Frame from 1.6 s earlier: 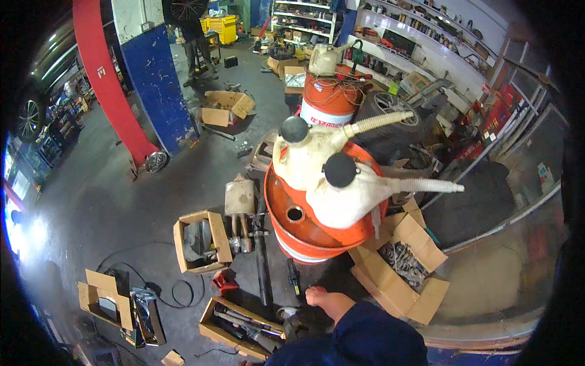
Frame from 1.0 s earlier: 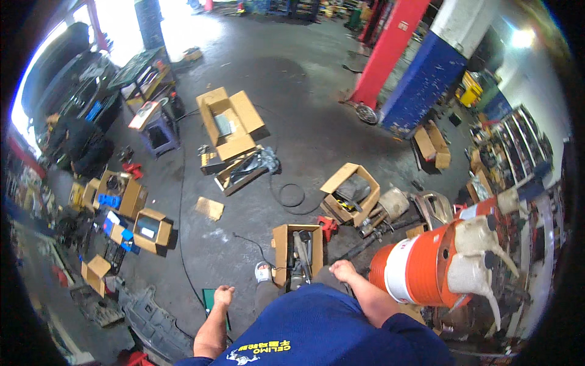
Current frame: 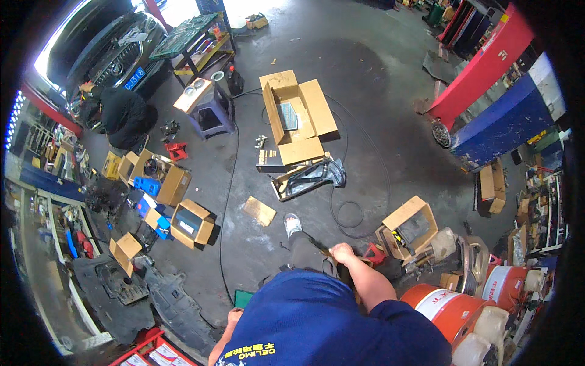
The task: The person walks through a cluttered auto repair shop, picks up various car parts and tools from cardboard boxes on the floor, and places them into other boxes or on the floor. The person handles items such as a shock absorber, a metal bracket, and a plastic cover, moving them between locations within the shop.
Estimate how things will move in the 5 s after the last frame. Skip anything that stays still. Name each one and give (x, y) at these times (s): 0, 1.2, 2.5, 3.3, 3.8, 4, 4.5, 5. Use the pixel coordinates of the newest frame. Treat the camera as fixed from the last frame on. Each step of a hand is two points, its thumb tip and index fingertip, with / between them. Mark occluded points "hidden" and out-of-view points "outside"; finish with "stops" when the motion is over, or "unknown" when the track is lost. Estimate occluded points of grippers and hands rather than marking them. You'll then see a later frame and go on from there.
narrow cardboard box with blue plastic wrap: (305, 179) (305, 179) (327, 191) (300, 153) (306, 135) (299, 118) (294, 109) (294, 109)
black curved hose assembly: (307, 177) (307, 177) (333, 177) (312, 119) (297, 80) (271, 74) (295, 89) (392, 143)
left hand: (246, 309)/(245, 310) (254, 198)/(248, 197) (270, 195)/(265, 189) (290, 133)/(283, 123) (289, 82)/(278, 85) (277, 80)/(266, 82) (294, 94)/(290, 94) (387, 143)/(385, 143)
right hand: (329, 250)/(334, 253) (321, 204)/(319, 213) (338, 193)/(338, 198) (310, 141)/(313, 145) (321, 111)/(322, 116) (309, 89)/(312, 93) (342, 162)/(343, 170) (324, 272)/(318, 274)

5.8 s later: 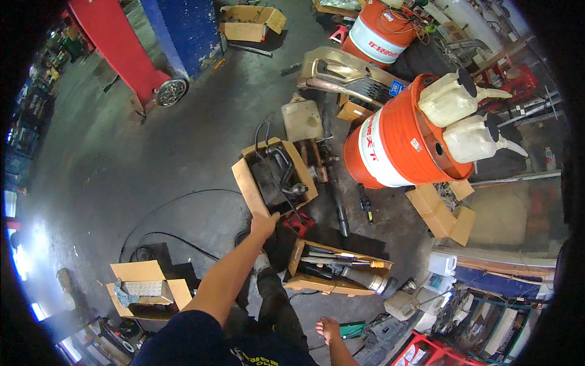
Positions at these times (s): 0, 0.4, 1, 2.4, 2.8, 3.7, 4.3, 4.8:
black product box with yellow lettering: (208, 308) (208, 308) (208, 308) (219, 311) (223, 302) (201, 301) (201, 255) (122, 267)
small cast metal pipe fitting: (178, 323) (178, 323) (178, 323) (178, 323) (179, 322) (203, 362) outside outside
left hand: (278, 216)/(260, 214) (227, 299)/(213, 299) (235, 336)/(234, 336) (194, 335)/(197, 337) (190, 322)/(189, 325) (223, 364)/outside outside outside
right hand: (322, 318)/(319, 321) (321, 299)/(321, 303) (299, 267)/(301, 267) (220, 292)/(218, 285) (227, 291)/(228, 285) (198, 320)/(193, 319) (199, 313)/(198, 308) (112, 310)/(110, 305)

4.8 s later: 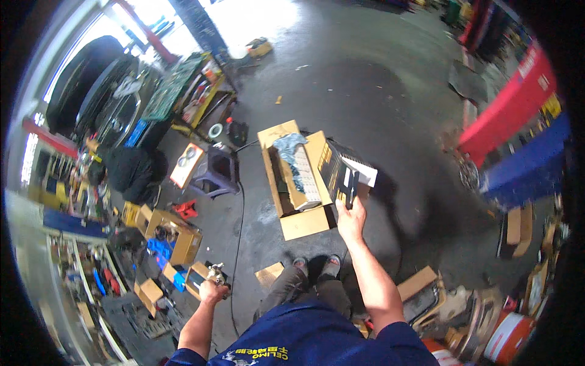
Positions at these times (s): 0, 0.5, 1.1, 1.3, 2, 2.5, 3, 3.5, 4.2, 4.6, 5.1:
black product box with yellow lettering: (344, 172) (274, 167) stops
small cast metal pipe fitting: (217, 275) (216, 297) (215, 245) (227, 255) (300, 281) (298, 207) (302, 161) (330, 152) (287, 73) (270, 33) (281, 26)
left hand: (226, 289)/(217, 287) (232, 306)/(224, 310) (235, 257)/(230, 261) (247, 263)/(241, 268) (315, 282)/(307, 293) (315, 218)/(305, 226) (320, 171)/(313, 180) (342, 159)/(333, 170) (296, 84)/(287, 92) (274, 44)/(268, 48) (289, 32)/(284, 37)
right hand: (338, 201)/(344, 198) (300, 247)/(303, 243) (380, 217)/(379, 219) (368, 206)/(368, 207) (418, 189)/(421, 190) (421, 163)/(421, 165) (418, 124)/(420, 128) (371, 82)/(372, 84) (372, 56)/(373, 57) (350, 39)/(351, 41) (347, 18)/(348, 18)

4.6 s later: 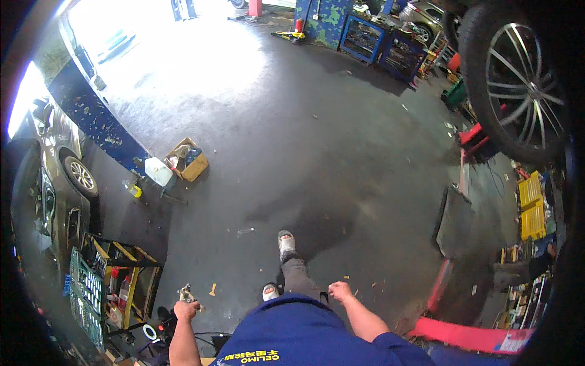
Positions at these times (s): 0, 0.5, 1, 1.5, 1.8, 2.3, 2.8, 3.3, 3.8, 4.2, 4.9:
small cast metal pipe fitting: (187, 296) (208, 270) (202, 196) (219, 187) (244, 188) (210, 136) (214, 82) (262, 59) (307, 41) (350, 37) (416, 58)
left hand: (198, 306)/(190, 310) (221, 271)/(214, 278) (215, 195)/(209, 205) (232, 180)/(226, 193) (252, 181)/(246, 198) (217, 133)/(209, 138) (220, 83)/(211, 87) (263, 59)/(260, 61) (309, 42)/(304, 42) (350, 38)/(346, 36) (415, 58)/(413, 57)
right hand: (329, 286)/(329, 288) (339, 196)/(340, 199) (313, 138)/(316, 143) (304, 108)/(306, 110) (314, 109)/(314, 110) (302, 91)/(304, 94) (319, 109)/(321, 113) (342, 78)/(342, 80) (355, 84)/(353, 86) (377, 76)/(375, 77) (411, 79)/(411, 78)

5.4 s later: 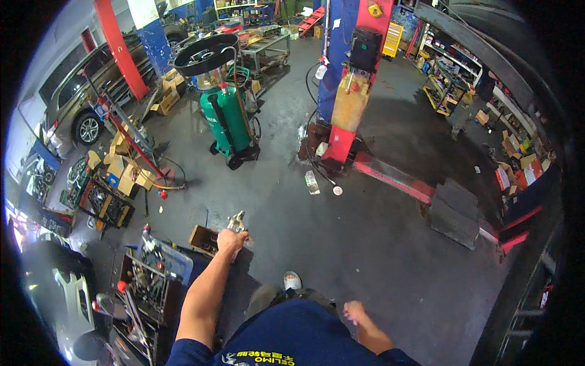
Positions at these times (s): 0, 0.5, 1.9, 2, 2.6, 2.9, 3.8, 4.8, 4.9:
small cast metal pipe fitting: (238, 224) (261, 122) (274, 42) (274, 41) (280, 28) (283, 22) (268, 21) (244, 25) (240, 26)
left hand: (246, 235)/(233, 238) (267, 125)/(259, 131) (278, 43)/(274, 47) (277, 42)/(274, 46) (282, 28)/(280, 31) (286, 22)/(284, 24) (270, 20)/(269, 23) (245, 24)/(244, 26) (241, 25)/(241, 27)
right hand: (346, 308)/(344, 312) (351, 232)/(347, 231) (299, 56)/(300, 59) (299, 54)/(300, 57) (323, 55)/(324, 56) (321, 47)/(320, 49) (313, 29)/(313, 30) (265, 18)/(265, 18) (264, 20)/(265, 21)

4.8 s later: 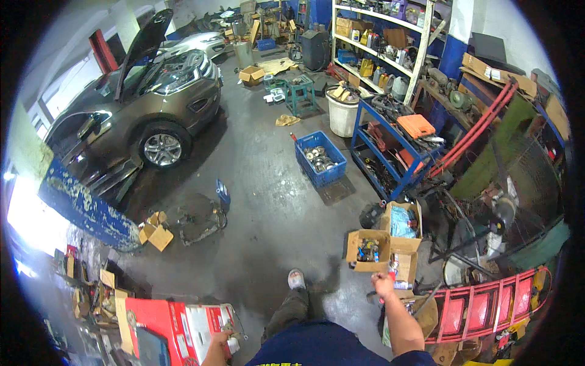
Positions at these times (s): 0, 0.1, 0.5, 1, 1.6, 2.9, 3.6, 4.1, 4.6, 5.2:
small cast metal pipe fitting: (230, 330) (225, 309) (211, 222) (213, 146) (230, 67) (215, 48) (203, 50) (200, 50) (213, 42) (226, 33)
left hand: (233, 331)/(230, 332) (228, 313)/(224, 317) (213, 227)/(209, 233) (216, 147)/(213, 151) (232, 68)/(230, 71) (216, 48)/(216, 49) (204, 49)/(203, 51) (201, 50)/(199, 52) (213, 42)/(212, 43) (226, 33)/(225, 34)
right hand: (373, 282)/(374, 283) (361, 288)/(365, 288) (340, 257)/(344, 263) (296, 109)/(299, 111) (272, 89)/(272, 90) (256, 66)/(257, 67) (238, 57)/(239, 58) (227, 50)/(228, 51) (231, 49)/(230, 50) (239, 42)/(238, 43)

